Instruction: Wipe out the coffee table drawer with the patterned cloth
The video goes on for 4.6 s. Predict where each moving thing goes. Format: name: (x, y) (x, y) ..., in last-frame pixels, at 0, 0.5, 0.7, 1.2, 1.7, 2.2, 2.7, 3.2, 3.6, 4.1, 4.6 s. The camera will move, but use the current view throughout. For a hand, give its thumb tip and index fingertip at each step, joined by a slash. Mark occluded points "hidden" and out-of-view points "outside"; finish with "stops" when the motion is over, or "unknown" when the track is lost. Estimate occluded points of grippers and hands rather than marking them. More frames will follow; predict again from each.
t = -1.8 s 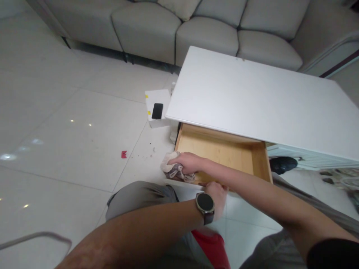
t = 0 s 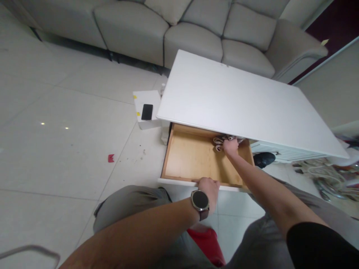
patterned cloth: (223, 142) (176, 136) (180, 136) (231, 146) (234, 172) (246, 152) (244, 155) (247, 156) (222, 164) (213, 150) (180, 148)
right hand: (226, 141)/(231, 138) (175, 133)/(176, 130) (184, 140)/(180, 135) (232, 150)/(232, 151) (238, 170)/(235, 171) (246, 156)/(239, 154) (240, 160)/(238, 160) (252, 160)/(245, 154) (222, 173)/(217, 157) (214, 157)/(211, 147) (181, 155)/(181, 151)

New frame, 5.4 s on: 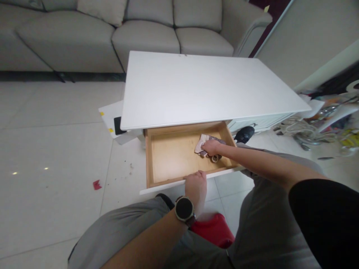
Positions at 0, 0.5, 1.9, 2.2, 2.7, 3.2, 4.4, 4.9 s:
patterned cloth: (208, 146) (188, 153) (165, 163) (167, 156) (182, 160) (211, 142) (215, 149) (217, 154)
left hand: (199, 180)/(199, 175) (200, 179)/(200, 178) (205, 180)/(206, 179) (204, 179)/(205, 175) stops
right hand: (207, 153)/(205, 150) (188, 161)/(184, 159) (166, 174)/(157, 180) (168, 165)/(158, 169) (189, 170)/(179, 177) (209, 149)/(201, 144) (213, 158)/(207, 151) (220, 164)/(209, 160)

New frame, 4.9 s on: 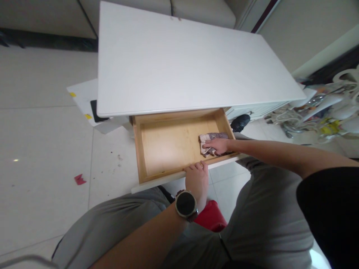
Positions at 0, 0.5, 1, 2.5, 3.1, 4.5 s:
patterned cloth: (212, 143) (201, 139) (192, 145) (209, 126) (208, 127) (154, 135)
right hand: (214, 153)/(204, 150) (199, 147)/(192, 141) (186, 145)/(184, 138) (203, 124)/(205, 116) (199, 130)/(209, 121) (148, 141)/(145, 133)

